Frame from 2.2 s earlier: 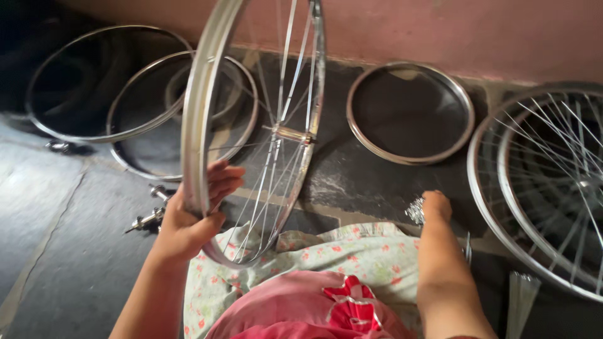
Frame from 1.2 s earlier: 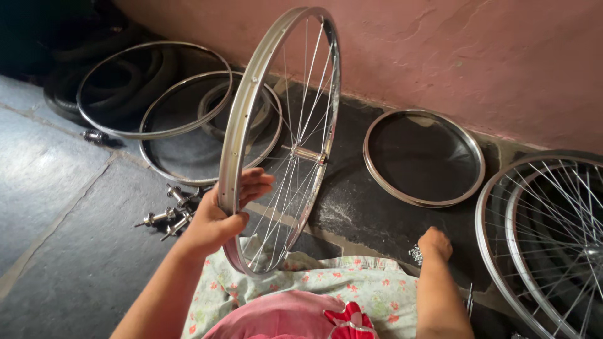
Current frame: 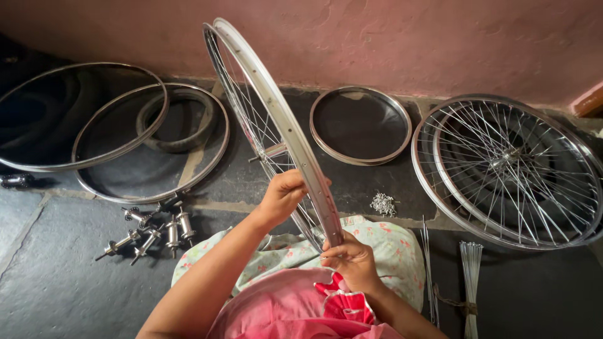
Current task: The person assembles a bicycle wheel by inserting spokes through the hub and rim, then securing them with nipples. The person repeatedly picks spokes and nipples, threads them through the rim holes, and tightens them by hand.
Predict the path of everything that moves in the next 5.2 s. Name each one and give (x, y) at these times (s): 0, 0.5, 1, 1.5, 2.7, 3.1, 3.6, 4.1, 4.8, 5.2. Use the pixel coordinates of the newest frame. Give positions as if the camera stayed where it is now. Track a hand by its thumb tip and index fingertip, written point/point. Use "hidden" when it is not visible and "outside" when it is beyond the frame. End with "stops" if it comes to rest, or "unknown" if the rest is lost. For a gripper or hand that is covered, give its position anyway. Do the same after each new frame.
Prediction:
partly laced silver bicycle wheel: (271, 141) (281, 145) (280, 145) (282, 144) (253, 140) (258, 152) (265, 161) (264, 174) (262, 177) (255, 171)
left hand: (312, 188)/(323, 181) (330, 198)/(331, 201) (330, 214)/(332, 210) (332, 209)/(335, 204) (222, 220)/(221, 184) (176, 274)/(179, 233) (167, 299)/(163, 262) (149, 327)/(130, 296) (138, 332)/(129, 317) (128, 332)/(114, 318)
right hand: (323, 264)/(323, 257) (329, 279)/(329, 272) (355, 267)/(355, 259) (358, 224)/(357, 220) (310, 224)/(308, 220) (318, 185)/(315, 183) (319, 178)/(311, 181) (325, 194)/(325, 191) (325, 198)/(326, 196) (331, 170)/(332, 165)

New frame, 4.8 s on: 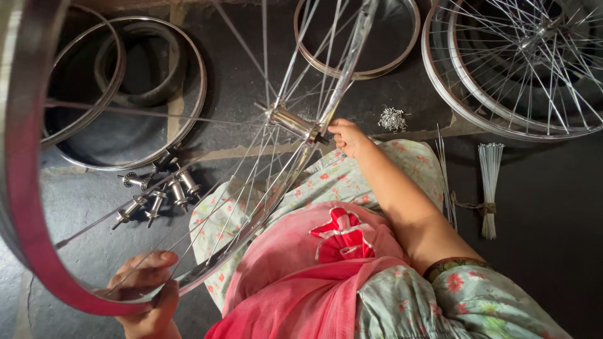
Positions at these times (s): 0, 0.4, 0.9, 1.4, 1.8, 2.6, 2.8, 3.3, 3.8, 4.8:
partly laced silver bicycle wheel: (254, 115) (245, 109) (248, 115) (256, 117) (252, 116) (245, 113) (245, 113) (233, 108) (222, 105) (226, 107)
left hand: (174, 285)/(160, 275) (165, 285)/(148, 278) (159, 276)/(139, 271) (159, 279)/(139, 275) (156, 279)/(136, 275) (150, 281)/(131, 277) (148, 277)/(130, 273) (142, 272)/(124, 269) (130, 264)/(111, 261) (135, 273)/(118, 269)
right hand: (328, 124)/(328, 122) (329, 92)/(329, 86) (336, 86)/(341, 78) (345, 79)/(349, 72) (353, 77)/(355, 62) (339, 73)/(341, 69) (339, 74)/(340, 70) (367, 28)/(366, 18) outside outside

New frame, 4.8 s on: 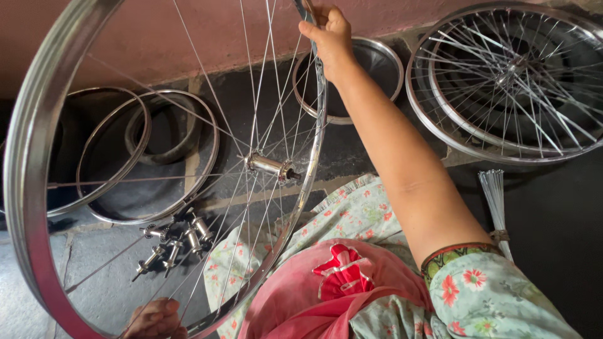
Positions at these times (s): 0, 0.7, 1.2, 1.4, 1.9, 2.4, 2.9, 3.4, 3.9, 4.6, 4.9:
partly laced silver bicycle wheel: (236, 158) (235, 158) (237, 158) (234, 159) (239, 159) (246, 161) (242, 162) (238, 163) (250, 164) stops
left hand: (151, 325)/(135, 321) (152, 326)/(137, 324) (151, 328)/(137, 324) (153, 328)/(139, 324) (155, 332)/(143, 329) (160, 333)/(148, 329) (161, 334)/(150, 330) (157, 337)/(147, 333) (161, 338)/(151, 335) outside/(155, 337) (167, 335)/(158, 330)
right hand: (301, 27)/(309, 9) (316, 26)/(318, 11) (317, 26)/(314, 9) (314, 25)/(311, 13) (321, 24)/(316, 9) (322, 24)/(329, 18) (312, 20)/(324, 18) (312, 14)/(312, 6) (356, 8)/(354, 11) (342, 19)/(336, 9) (330, 12)/(341, 10)

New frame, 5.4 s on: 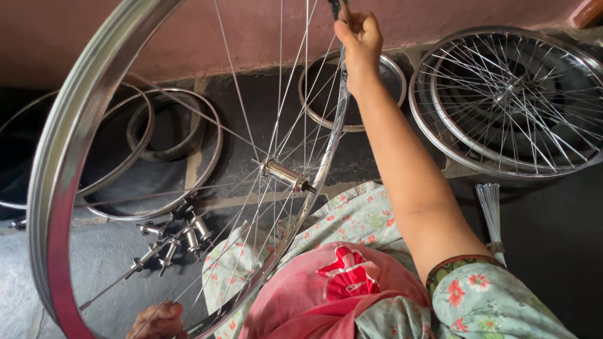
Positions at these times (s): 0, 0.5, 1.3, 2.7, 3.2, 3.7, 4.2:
partly laced silver bicycle wheel: (249, 164) (247, 166) (253, 168) (276, 182) (270, 189) (258, 180) (275, 151)
left hand: (153, 326)/(144, 320) (150, 329)/(142, 324) (154, 323)/(147, 316) (127, 259)/(118, 256) (130, 261)/(116, 257) (127, 289)/(103, 285) (187, 309)/(166, 273)
right hand: (338, 25)/(345, 16) (343, 34)/(345, 16) (376, 32)/(375, 23) (488, 66)/(490, 61) (479, 97)/(474, 67) (469, 113)/(466, 107) (362, 152)/(361, 149)

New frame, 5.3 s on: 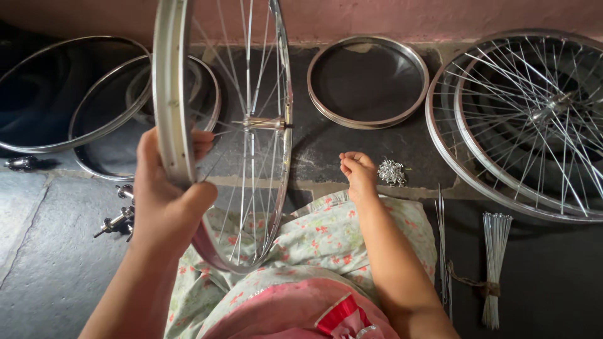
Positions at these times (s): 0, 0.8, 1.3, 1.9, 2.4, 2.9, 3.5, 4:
partly laced silver bicycle wheel: (240, 118) (264, 107) (260, 111) (270, 111) (261, 113) (255, 119) stops
left hand: (204, 186)/(189, 130) (296, 167)/(284, 124) (289, 163)/(299, 160) (301, 162)/(309, 163) (300, 163)/(306, 161) (306, 158)/(313, 154) (303, 157)/(311, 154) (299, 156)/(310, 152)
right hand: (345, 159)/(347, 154) (297, 246)/(292, 244) (305, 245)/(304, 238) (313, 252)/(313, 244) (372, 206)/(370, 205) (320, 163)/(316, 161) (307, 166)/(303, 162) (299, 180)/(294, 171)

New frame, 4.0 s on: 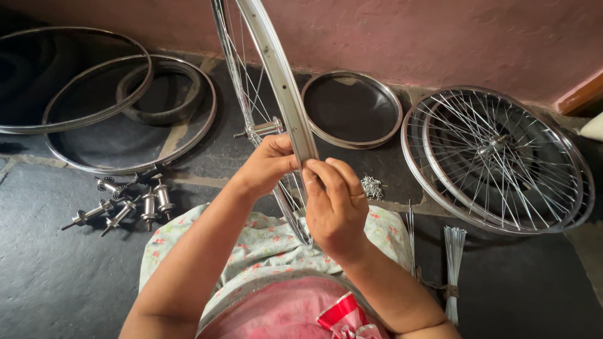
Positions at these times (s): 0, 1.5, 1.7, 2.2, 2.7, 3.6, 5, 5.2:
partly laced silver bicycle wheel: (269, 121) (269, 122) (269, 120) (262, 127) (260, 126) (261, 125) (258, 128) (258, 129)
left hand: (302, 160)/(310, 158) (308, 170)/(320, 169) (301, 177)/(316, 166) (296, 184)/(306, 184) (295, 184)/(306, 183) (293, 175)/(302, 180) (290, 175)/(295, 184) (289, 170)/(296, 176)
right hand: (309, 176)/(307, 166) (362, 161)/(356, 142) (321, 157)/(314, 152) (287, 172)/(278, 172) (284, 174)/(275, 177) (279, 176)/(268, 183) (283, 190)/(273, 203) (281, 187)/(271, 201)

